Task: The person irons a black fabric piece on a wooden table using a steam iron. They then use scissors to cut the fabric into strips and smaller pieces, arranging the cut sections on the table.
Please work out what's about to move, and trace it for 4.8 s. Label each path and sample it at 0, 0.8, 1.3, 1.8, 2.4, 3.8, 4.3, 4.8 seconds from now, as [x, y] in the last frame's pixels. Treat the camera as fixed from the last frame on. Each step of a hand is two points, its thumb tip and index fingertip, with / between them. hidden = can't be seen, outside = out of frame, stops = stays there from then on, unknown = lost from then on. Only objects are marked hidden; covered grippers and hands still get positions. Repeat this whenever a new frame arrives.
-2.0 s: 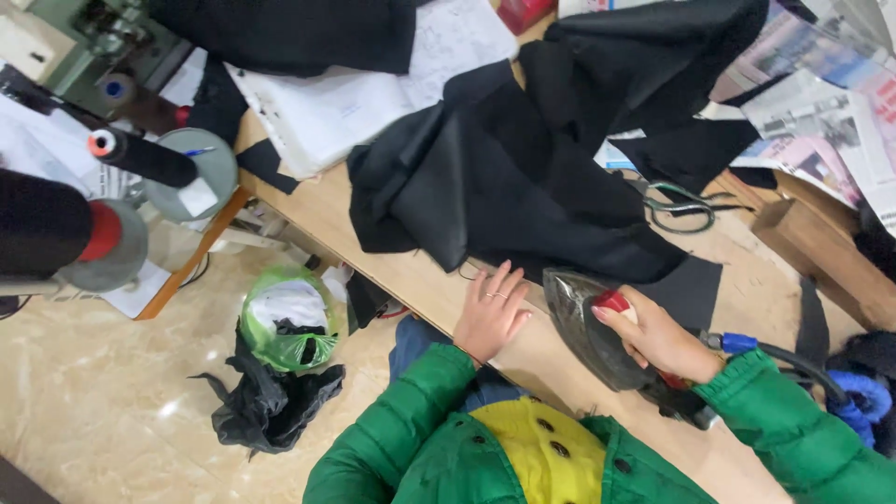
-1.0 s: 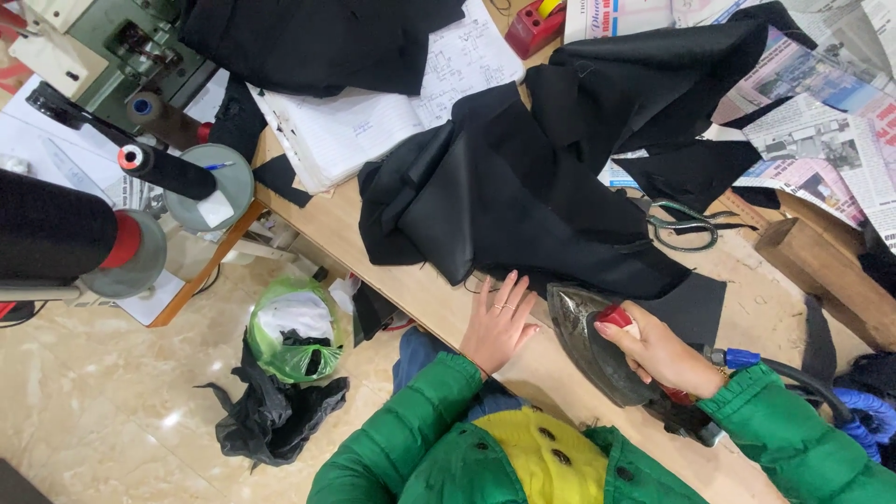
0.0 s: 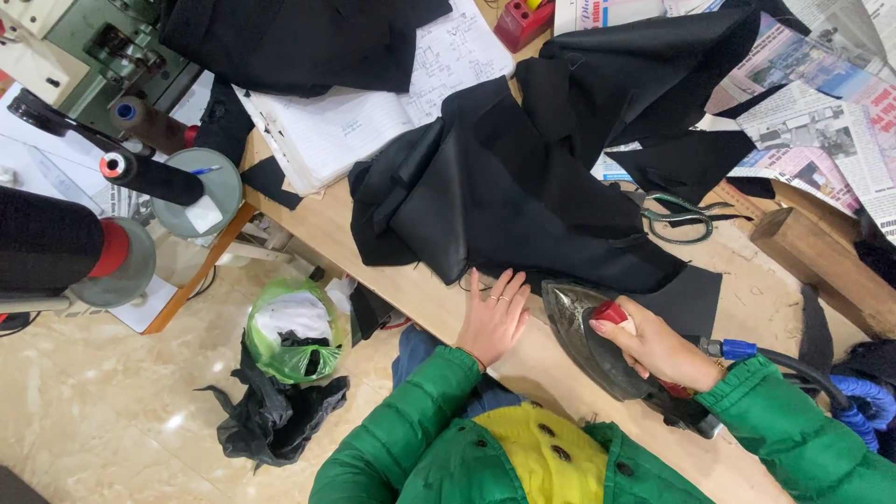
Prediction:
steam iron with red handle: [606, 343] [632, 354] [605, 343] [601, 334] [665, 408] outside outside outside
left hand: [527, 310]/[528, 286] [529, 310]/[530, 286] [527, 306]/[530, 287] [524, 305]/[530, 286] [557, 336]/[562, 307] [658, 374]/[676, 343] [616, 333]/[641, 328] [608, 331]/[634, 328]
right hand: [595, 322]/[603, 329] [626, 334]/[640, 339] [601, 318]/[612, 322] [596, 310]/[606, 320] [663, 422]/[665, 389] outside outside outside

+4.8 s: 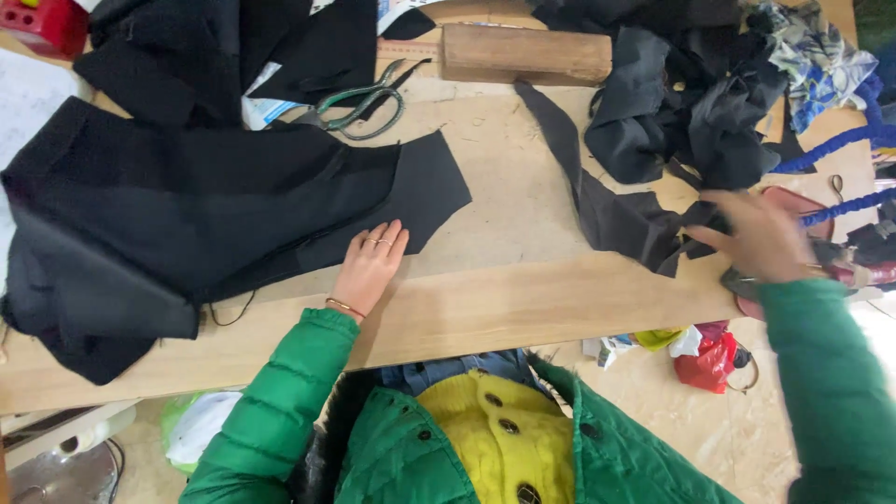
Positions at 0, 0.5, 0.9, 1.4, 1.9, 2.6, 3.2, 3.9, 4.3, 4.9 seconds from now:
large black garment piece: [189, 217] [189, 217] [196, 219] [191, 223] [188, 219] [254, 205] [253, 209] [260, 215] [252, 205] [254, 200]
left hand: [389, 252]/[405, 232] [375, 254]/[383, 241] [378, 251]/[378, 245] [322, 215]/[325, 211] [353, 226]/[339, 210] [270, 266]/[273, 254] [266, 293]/[270, 291] [266, 249]/[238, 249] [244, 233]/[240, 238] [337, 267]/[329, 242]
right hand: [691, 231]/[703, 195] [460, 178]/[470, 161] [431, 179]/[438, 173] [395, 131]/[421, 105] [403, 106]/[393, 98] [550, 129]/[545, 115] [523, 167]/[519, 128] [419, 168]/[416, 152] [422, 119]/[425, 113] [428, 207]/[413, 198]

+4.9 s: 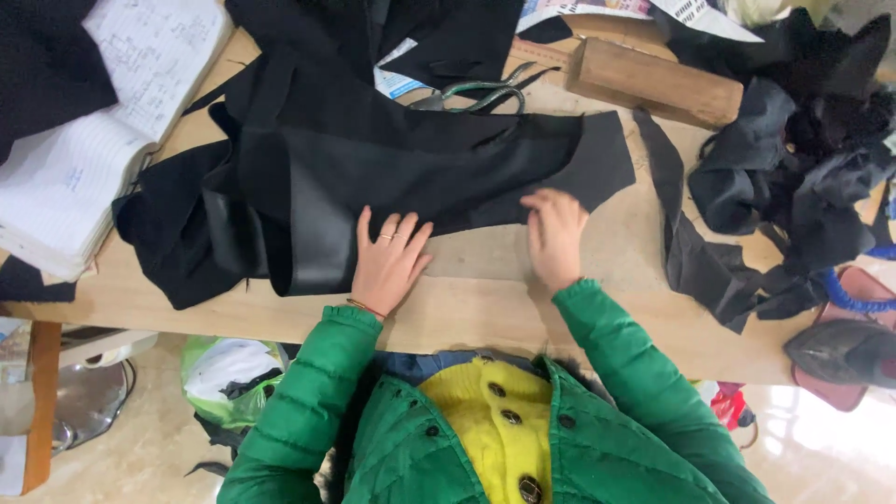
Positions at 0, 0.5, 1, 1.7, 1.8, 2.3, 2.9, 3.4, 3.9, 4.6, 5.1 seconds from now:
angular dark fabric scrap: [700, 263] [700, 263] [712, 265] [609, 303] [610, 306] [619, 317] stops
black fabric strip: [787, 297] [787, 297] [787, 297] [787, 297] [778, 299] [839, 309] [569, 278] [551, 256] [558, 253] [558, 261] [543, 267]
left hand: [430, 252]/[429, 226] [446, 250]/[451, 223] [580, 292]/[581, 270] [591, 240]/[591, 237] [611, 257]/[610, 249] [733, 337]/[744, 278] [519, 280]/[515, 259] [513, 280]/[491, 259] [493, 253]/[487, 252] [492, 257]/[482, 243] [487, 263]/[476, 246]
right hand: [533, 213]/[522, 202] [551, 244]/[557, 225] [650, 248]/[657, 251] [666, 330]/[667, 311] [709, 316]/[725, 299] [735, 309]/[734, 306] [608, 242]/[604, 225] [601, 237]/[602, 216] [648, 272]/[662, 244] [689, 212]/[690, 202] [511, 100]/[492, 76]

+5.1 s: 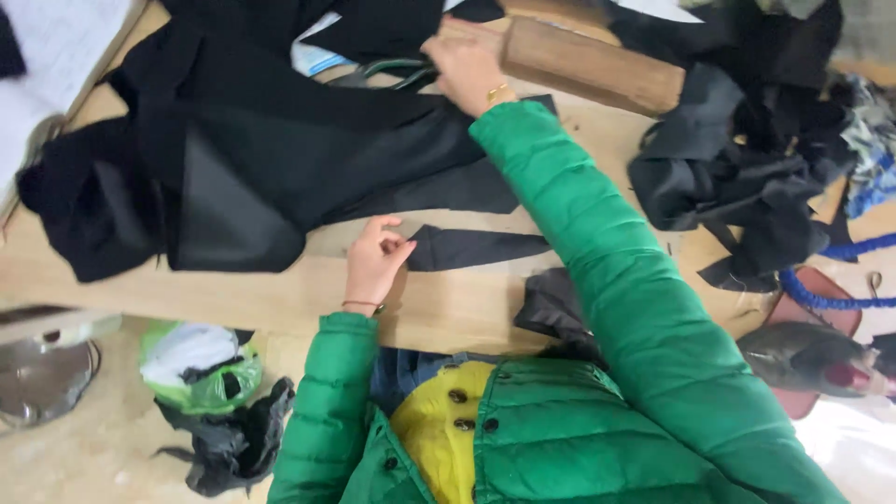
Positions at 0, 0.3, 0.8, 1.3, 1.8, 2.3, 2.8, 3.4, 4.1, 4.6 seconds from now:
green-handled scissors: [385, 73] [380, 73] [398, 63] [628, 265] [595, 336] [573, 313] [613, 324] [557, 328] [537, 337] [454, 353]
left hand: [412, 244]/[401, 226] [405, 237]/[398, 225] [401, 235]/[395, 223] [388, 230]/[386, 217] [437, 273]/[430, 247] [420, 258]/[409, 229] [417, 257]/[407, 229] [415, 260]/[402, 236] [411, 263]/[399, 237] [403, 255]/[398, 239]
right hand: [447, 76]/[424, 49] [437, 62]/[416, 56] [496, 62]/[486, 45] [589, 334]/[583, 270] [631, 362]/[594, 340] [594, 319]/[558, 298] [650, 337]/[599, 331] [576, 349]/[544, 334] [564, 364]/[533, 352] [475, 390]/[470, 361]

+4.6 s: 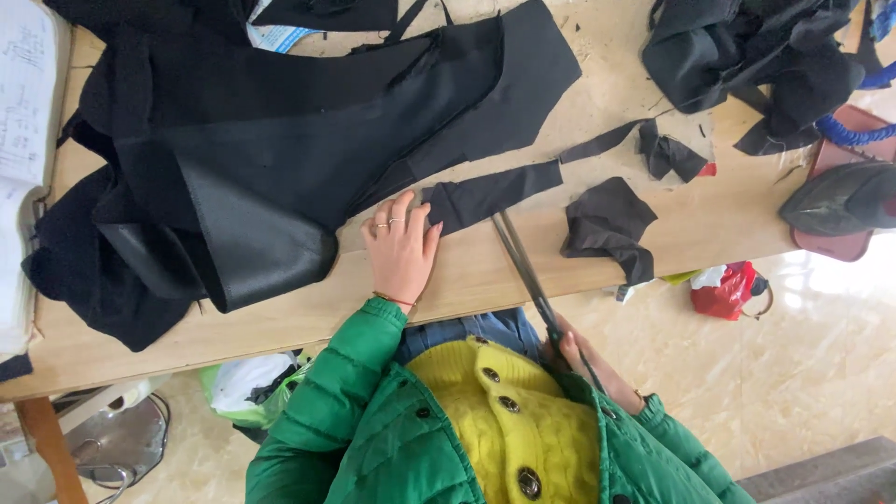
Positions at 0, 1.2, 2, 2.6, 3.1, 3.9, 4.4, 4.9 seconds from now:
large black garment piece: [259, 147] [259, 147] [259, 147] [278, 167] [272, 157] [200, 195] [296, 197] [342, 174]
green-handled scissors: [543, 308] [502, 286] [619, 125] [608, 90] stops
small black fabric piece: hidden [443, 212] [396, 268] stops
left hand: [438, 224]/[427, 209] [429, 204]/[421, 209] [403, 298]/[379, 242] [346, 215]/[336, 205] [328, 225]/[326, 224] [94, 335]/[82, 325] [319, 98]/[340, 100] [368, 65]/[379, 66]
right hand: [557, 333]/[537, 306] [511, 312]/[494, 290] [608, 162]/[640, 119] [529, 108]/[520, 81] [472, 80]/[473, 82] [413, 210]/[416, 182] [481, 245]/[475, 243] [485, 231]/[504, 193]

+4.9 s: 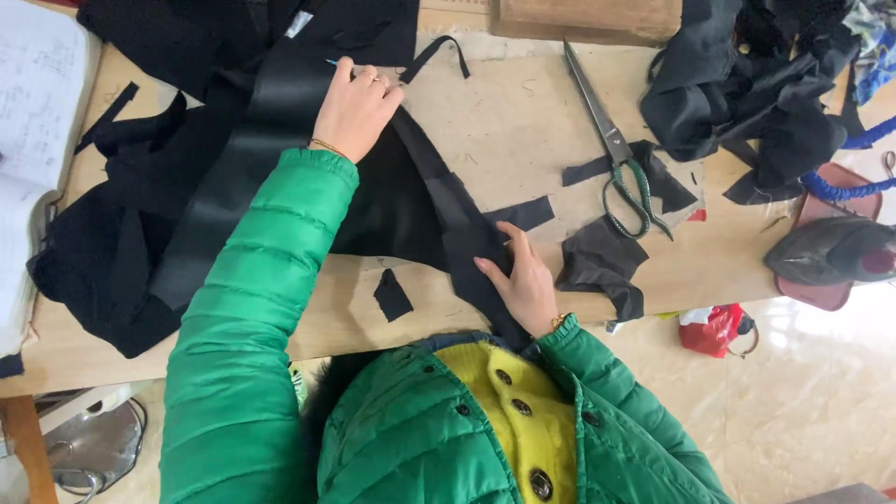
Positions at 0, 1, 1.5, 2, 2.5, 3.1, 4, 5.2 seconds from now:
large black garment piece: [343, 196] [342, 194] [329, 190] [338, 203] [343, 207] [344, 203] [283, 193] [267, 170]
black fabric strip: [521, 216] [521, 216] [521, 216] [521, 216] [521, 216] [521, 216] [528, 180] [471, 105]
left hand: [376, 96]/[386, 98] [400, 136]/[380, 103] [358, 84]/[342, 93] [330, 97]/[338, 94] [327, 88]/[337, 85] [342, 89]/[353, 76] [383, 169]/[397, 153] [361, 124]/[373, 82]
right hand: [478, 262]/[498, 226] [421, 181]/[424, 180] [414, 185]/[401, 160] [397, 190]/[385, 137] [386, 188]/[373, 126] [527, 160]/[518, 150] [493, 191]/[512, 185] [492, 163]/[499, 144]

